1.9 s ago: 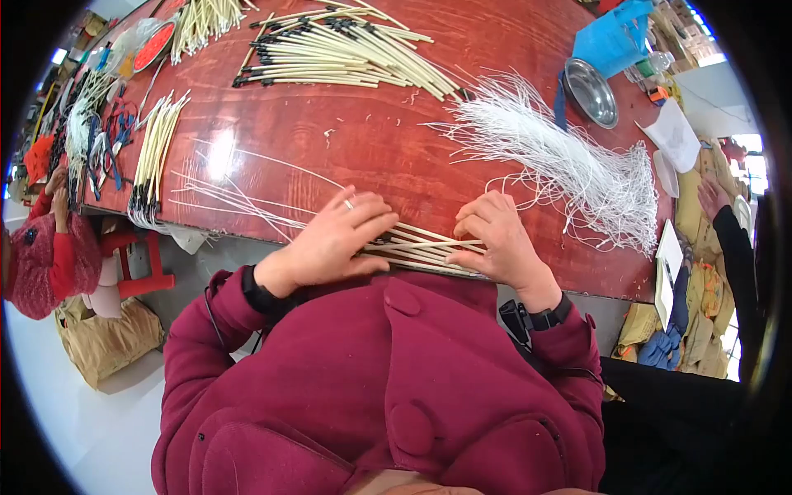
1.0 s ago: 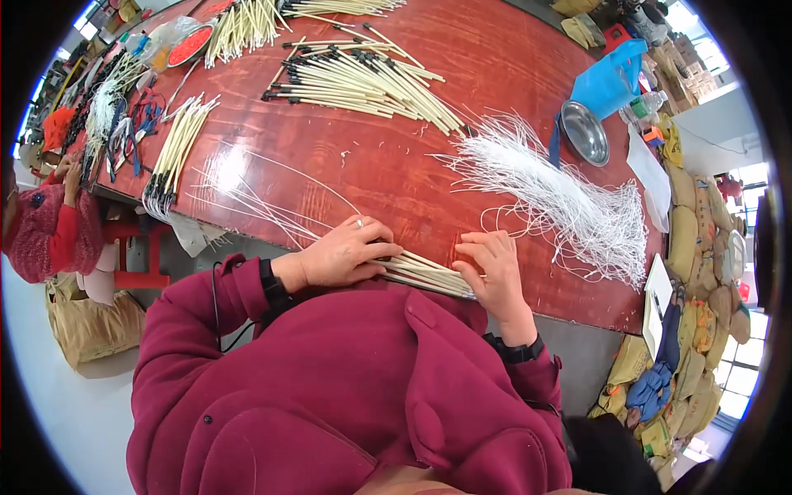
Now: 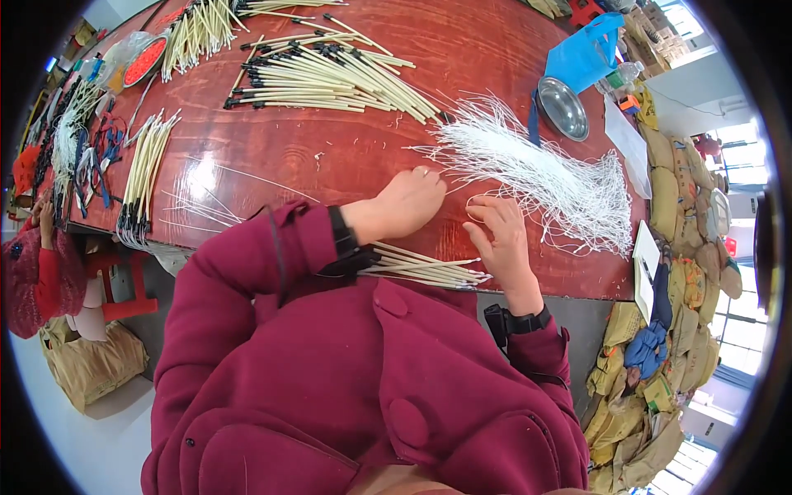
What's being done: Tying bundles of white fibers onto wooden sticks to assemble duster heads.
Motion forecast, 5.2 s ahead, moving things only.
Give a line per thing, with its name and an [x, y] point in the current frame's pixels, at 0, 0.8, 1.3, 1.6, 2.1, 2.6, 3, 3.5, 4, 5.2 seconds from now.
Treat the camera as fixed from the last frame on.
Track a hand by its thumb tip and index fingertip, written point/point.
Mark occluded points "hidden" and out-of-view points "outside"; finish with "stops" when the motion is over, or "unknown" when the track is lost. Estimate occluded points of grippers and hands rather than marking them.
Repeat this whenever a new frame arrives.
white string: hidden hidden hidden hidden [436, 214] [415, 212] [397, 203] [384, 198] stops
left hand: [431, 205]/[429, 197] [482, 184]/[485, 172] [491, 178]/[489, 171] [491, 180]/[487, 174] [391, 215]/[388, 209] [375, 208]/[372, 204] [341, 188]/[338, 183] [326, 188]/[317, 182] [446, 120]/[447, 115] [452, 97]/[450, 90]
right hand: [471, 226]/[473, 211] [506, 212]/[510, 193] [508, 213]/[513, 195] unknown

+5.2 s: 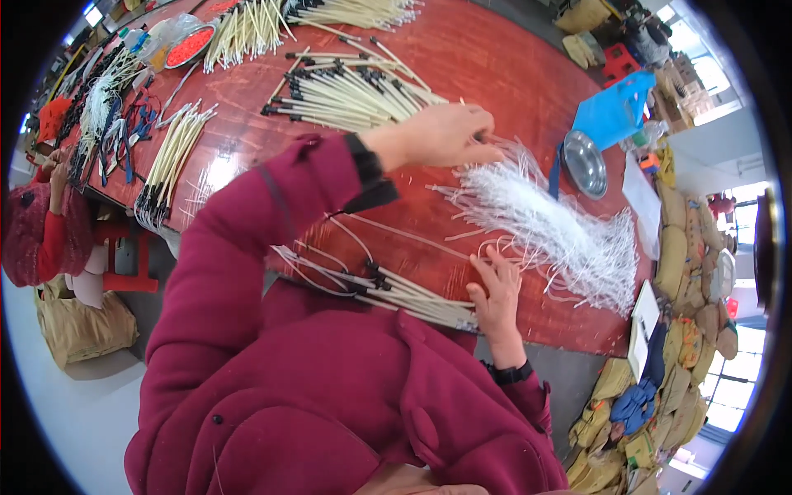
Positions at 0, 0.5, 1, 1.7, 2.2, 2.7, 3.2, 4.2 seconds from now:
white string: [408, 235] [408, 235] [408, 235] [408, 235] [408, 235] [408, 235] [379, 236] [320, 239]
black-tipped wooden stick: [464, 127] [347, 173] [352, 156] [273, 194] [272, 199] [278, 199] [391, 224] [385, 238]
left hand: [481, 143]/[480, 135] [319, 177]/[335, 160] [371, 159]/[370, 151] [294, 200]/[299, 193] [294, 205]/[298, 198] [298, 206]/[303, 197] [427, 251]/[430, 246] [330, 231]/[333, 226]
right hand: [464, 285]/[474, 259] [464, 282]/[472, 257] [467, 280]/[474, 256] [462, 283]/[472, 256] [463, 282]/[473, 257] [460, 284]/[473, 255] [433, 288]/[450, 242] [439, 237]/[439, 235]

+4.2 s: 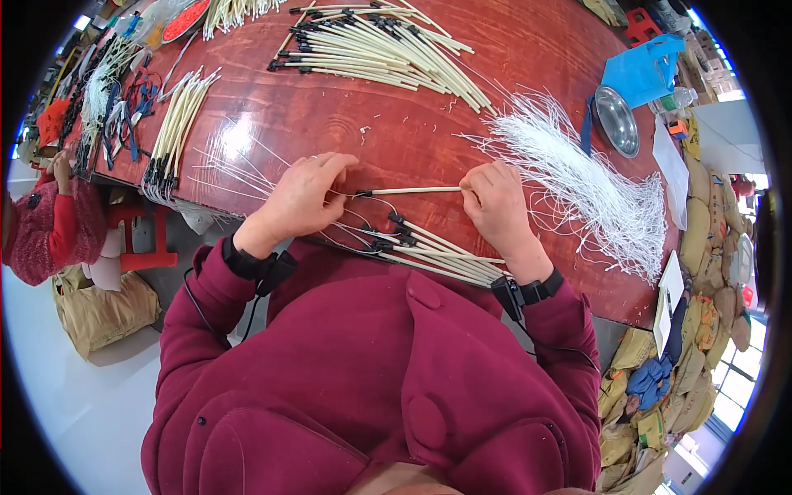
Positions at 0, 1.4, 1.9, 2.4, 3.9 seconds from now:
black-tipped wooden stick: [410, 191] [454, 226] stops
white string: hidden hidden hidden [529, 198] [474, 196]
left hand: [349, 185]/[353, 179] [449, 214]/[450, 197] [459, 198]/[464, 188] [490, 230]/[492, 222] [394, 177]/[388, 175]
right hand: [468, 190]/[467, 187] [525, 221]/[526, 211] [526, 212]/[526, 198] [557, 207]/[558, 190] [610, 221]/[614, 212]

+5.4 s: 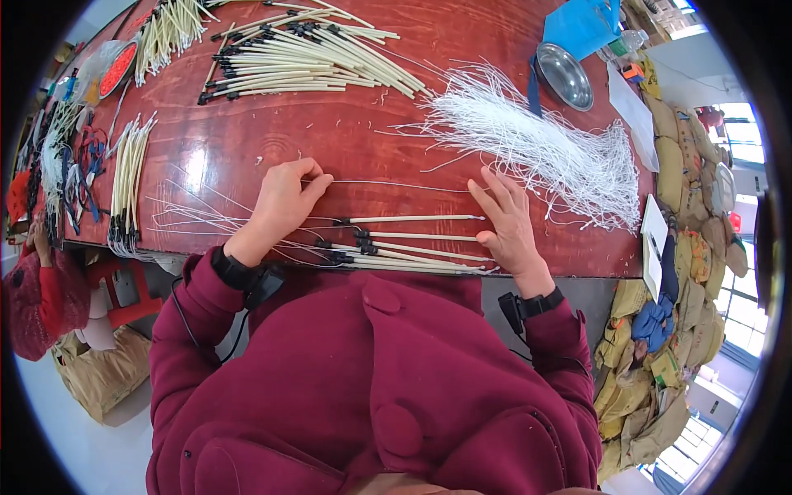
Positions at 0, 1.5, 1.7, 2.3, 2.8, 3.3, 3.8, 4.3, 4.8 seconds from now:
black-tipped wooden stick: hidden [310, 9] [309, 8] [240, 167] [242, 212] [246, 209] [361, 177] [352, 177] [353, 180]
left hand: [326, 178]/[316, 180] [313, 10]/[311, 9] [308, 15]/[310, 14] [287, 148]/[291, 140] [283, 202]/[288, 193] [289, 200]/[293, 192] [409, 194]/[411, 188] [295, 194]/[288, 173] [361, 181]/[364, 171]
right hand: [468, 237]/[474, 181] [479, 222]/[479, 185] [482, 221]/[479, 186] [476, 220]/[478, 183] [471, 226]/[478, 185] [469, 227]/[479, 184] [426, 235]/[435, 179] [430, 199]/[433, 157] [432, 201]/[436, 161]

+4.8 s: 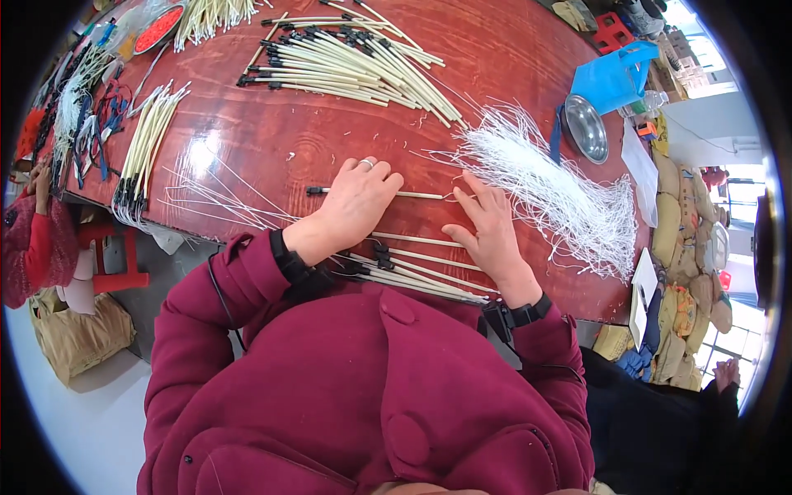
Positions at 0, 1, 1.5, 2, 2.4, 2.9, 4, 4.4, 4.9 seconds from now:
white string: hidden hidden hidden hidden [317, 185] [254, 170] hidden hidden hidden
black-tipped wooden stick: [376, 193] [377, 195] [383, 194] [376, 192] [369, 190] [395, 205] [441, 251] [432, 249] [432, 249]
left hand: [383, 196]/[388, 187] [382, 201]/[392, 195] [385, 199]/[391, 186] [323, 193]/[314, 188] [315, 182]/[307, 181] [141, 159]/[137, 161] [400, 247]/[410, 223] [465, 230]/[465, 223] [494, 231]/[495, 219]
right hand: [447, 226]/[457, 189] [437, 250]/[452, 205] [439, 243]/[458, 196] [415, 216]/[419, 194] [417, 205]/[423, 202] [441, 216]/[445, 213] [511, 219]/[516, 207] [511, 233]/[514, 222] [498, 235]/[504, 219]

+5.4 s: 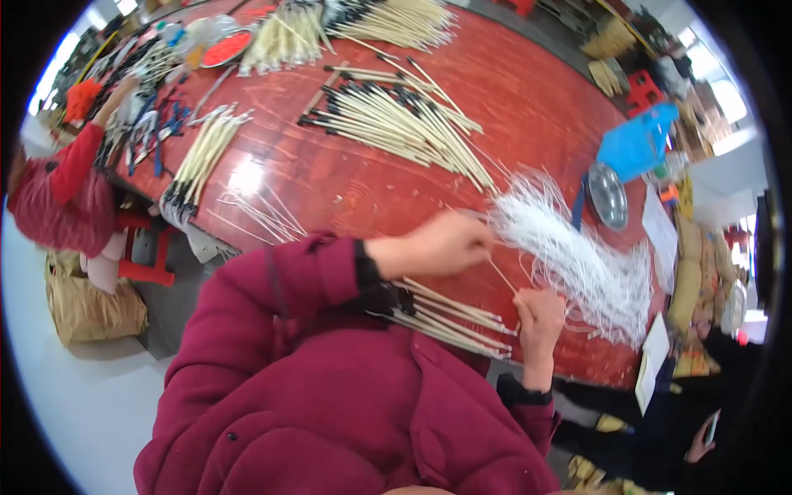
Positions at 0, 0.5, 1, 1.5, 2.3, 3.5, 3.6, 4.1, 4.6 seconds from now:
white string: [502, 276] [463, 257] [453, 261] [466, 260] [445, 250] [433, 251] stops
black-tipped wooden stick: hidden hidden hidden hidden hidden [442, 94] [443, 91] [339, 168] [297, 231]
left hand: [484, 254]/[481, 249] [389, 222]/[383, 223] [393, 231]/[386, 228] [404, 243]/[397, 241] [380, 223]/[373, 224] [450, 119]/[451, 119] [452, 117]/[453, 117] [378, 179]/[391, 170] [331, 234]/[339, 226]
right hand: [516, 301]/[520, 299] [530, 296]/[534, 288] [490, 332]/[498, 284] [503, 317]/[519, 281] unknown

